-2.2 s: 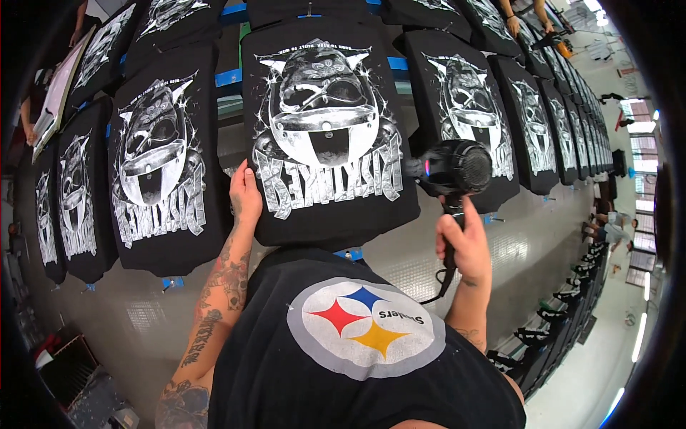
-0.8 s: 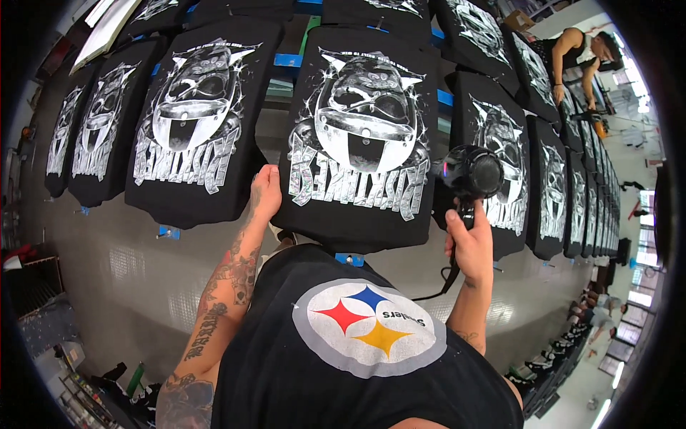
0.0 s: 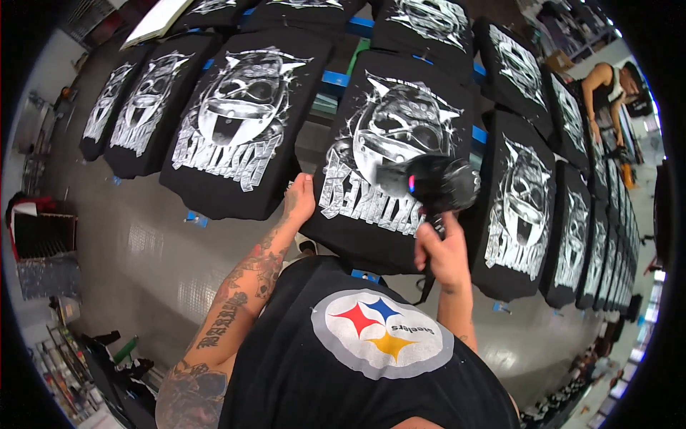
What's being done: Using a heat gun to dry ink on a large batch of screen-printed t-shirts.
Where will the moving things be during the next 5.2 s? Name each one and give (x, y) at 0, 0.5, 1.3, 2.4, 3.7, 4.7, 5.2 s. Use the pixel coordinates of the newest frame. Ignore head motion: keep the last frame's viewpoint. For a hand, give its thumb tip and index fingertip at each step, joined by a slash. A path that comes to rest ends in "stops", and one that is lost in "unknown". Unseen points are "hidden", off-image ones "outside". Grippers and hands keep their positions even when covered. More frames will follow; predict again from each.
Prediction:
black hair dryer: (438, 186) (500, 213) (411, 289) (580, 270) (559, 229) (571, 252) (569, 209)
left hand: (307, 175)/(309, 178) (299, 179)/(301, 184) (288, 325)/(286, 325) (396, 278)/(389, 278) (390, 274)/(384, 274) (478, 221)/(468, 199) (482, 214)/(469, 194)
right hand: (422, 226)/(423, 213) (469, 243)/(474, 231) (406, 330)/(407, 310) (564, 284)/(563, 277) (550, 256)/(543, 248) (560, 271)/(556, 262) (561, 232)/(554, 227)

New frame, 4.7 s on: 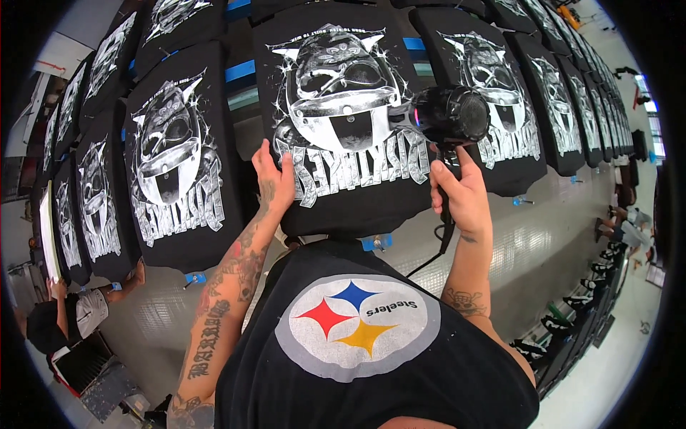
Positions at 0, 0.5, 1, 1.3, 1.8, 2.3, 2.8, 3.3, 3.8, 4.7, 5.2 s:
black hair dryer: (448, 118) (388, 58) (327, 6) outside (395, 7) (346, 76) (480, 128) (406, 146) (383, 179) (356, 147) (412, 119)
left hand: (289, 157)/(266, 141) (287, 148)/(265, 136) (292, 148)/(267, 137) (293, 149)/(270, 137) (292, 148)/(269, 136) (279, 143)/(267, 134) (269, 139)/(266, 134) (266, 145)/(271, 142) (270, 144)/(274, 143) (272, 169)/(277, 164) (279, 193)/(278, 187)
right hand: (433, 161)/(433, 147) (386, 101)/(384, 100) (326, 39)/(329, 43) (344, 19)/(350, 28) (390, 33)/(396, 41) (357, 120)/(357, 112) (467, 168)/(464, 156) (407, 200)/(403, 174) (387, 234)/(382, 211) (355, 205)/(357, 184) (384, 180)/(390, 154)

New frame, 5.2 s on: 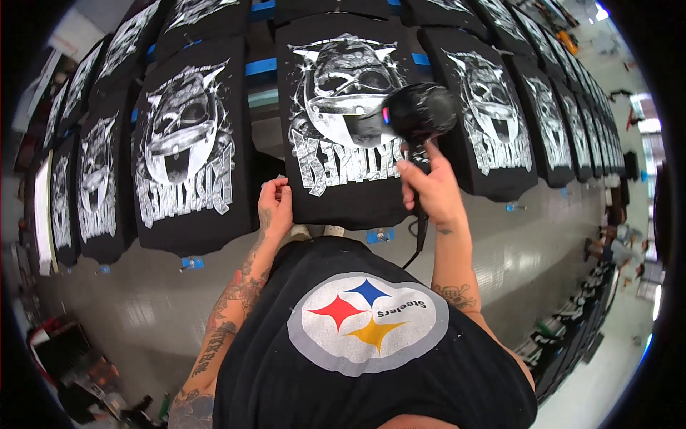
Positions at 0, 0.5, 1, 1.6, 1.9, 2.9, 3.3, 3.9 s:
black hair dryer: (420, 115) (475, 176) (535, 185) (542, 165) (547, 161) (542, 141) (561, 145) (543, 144)
left hand: (286, 185)/(285, 180) (329, 162)/(317, 137) (402, 171)/(388, 142) unknown
right hand: (395, 166)/(399, 146) (439, 211)/(448, 199) (512, 208)/(514, 201) (530, 191)/(530, 182) (541, 187)/(537, 178) (547, 172)/(538, 160) (560, 170)/(554, 161) (548, 172)/(538, 161)

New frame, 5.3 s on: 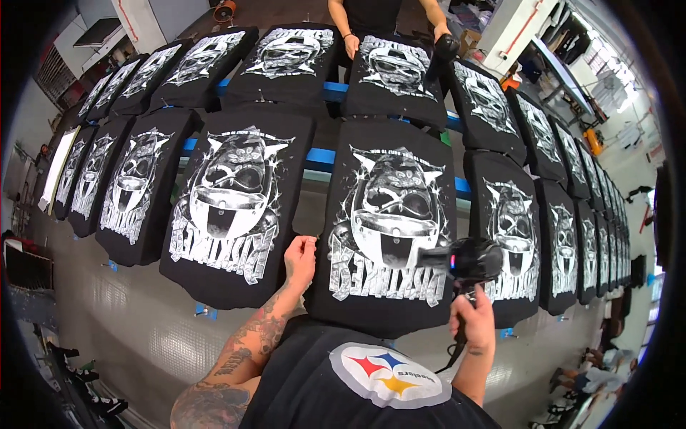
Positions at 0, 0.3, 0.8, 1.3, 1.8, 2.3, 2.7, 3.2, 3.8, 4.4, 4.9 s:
black hair dryer: (472, 262) (427, 294) (477, 268) (448, 197) (409, 132) (457, 138) (423, 126) (470, 146) (462, 142) (486, 159) (484, 158)
left hand: (312, 237)/(316, 240) (312, 237)/(314, 240) (313, 239)/(314, 246) (324, 196)/(325, 190) (333, 173)/(332, 167) stops
right hand: (447, 303)/(448, 292) (425, 331)/(419, 313) (462, 301)/(462, 289) (435, 233)/(433, 227) (401, 164)/(400, 163) (441, 158)/(441, 161) (412, 155)/(413, 159) (454, 164)/(454, 167) (447, 163)/(445, 165) (470, 176)/(468, 180) (468, 175)/(467, 181)

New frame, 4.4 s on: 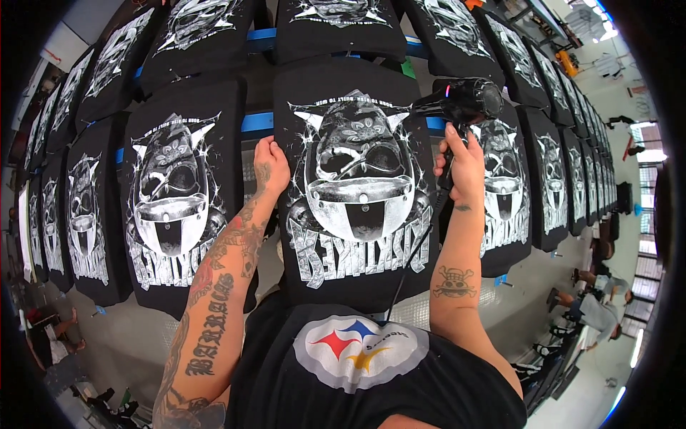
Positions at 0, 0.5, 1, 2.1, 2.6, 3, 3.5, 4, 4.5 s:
black hair dryer: (467, 103) (465, 101) (444, 163) (418, 291) (447, 297) (486, 252) (533, 236) (556, 228) (558, 219)
left hand: (273, 141)/(273, 137) (274, 142)/(274, 139) (277, 140)/(276, 138) (274, 229)/(271, 221) (273, 241)/(266, 228) (298, 226)/(288, 209) (412, 237)/(408, 210) (457, 239)/(434, 223) (451, 238)/(434, 223)
right hand: (448, 127)/(445, 130) (445, 126)/(444, 130) (427, 207)/(426, 195) (409, 332)/(406, 312) (434, 331)/(432, 314) (462, 295)/(465, 274) (521, 270)/(519, 251) (552, 255)/(547, 239) (553, 248)/(548, 231)

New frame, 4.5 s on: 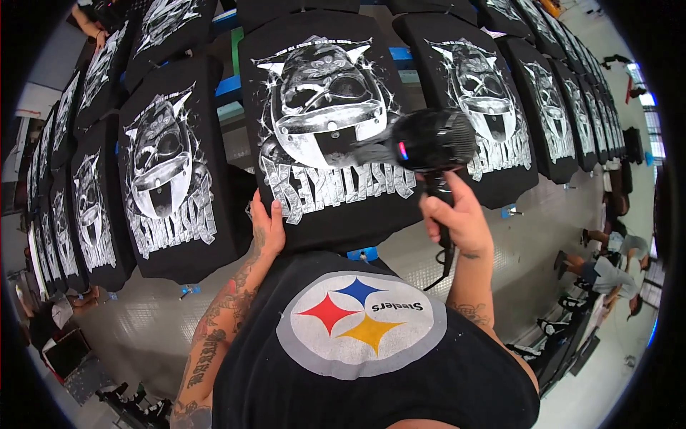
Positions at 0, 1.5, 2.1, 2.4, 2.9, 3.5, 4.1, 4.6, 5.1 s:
black hair dryer: (434, 144) (448, 167) (372, 156) (351, 110) (438, 117) (327, 21) (393, 6) (323, 3) (405, 13)
left hand: (276, 201)/(259, 188) (257, 187)/(261, 185) (258, 179)/(261, 179) (259, 180)/(260, 178) (251, 134)/(250, 123) (251, 105)/(248, 99) stops
right hand: (423, 200)/(421, 170) (444, 220)/(441, 194) (383, 210)/(375, 186) (362, 161)/(360, 140) (432, 163)/(427, 143) (326, 58)/(327, 61) (379, 29)/(383, 39) (316, 32)/(323, 43) (398, 36)/(396, 43)

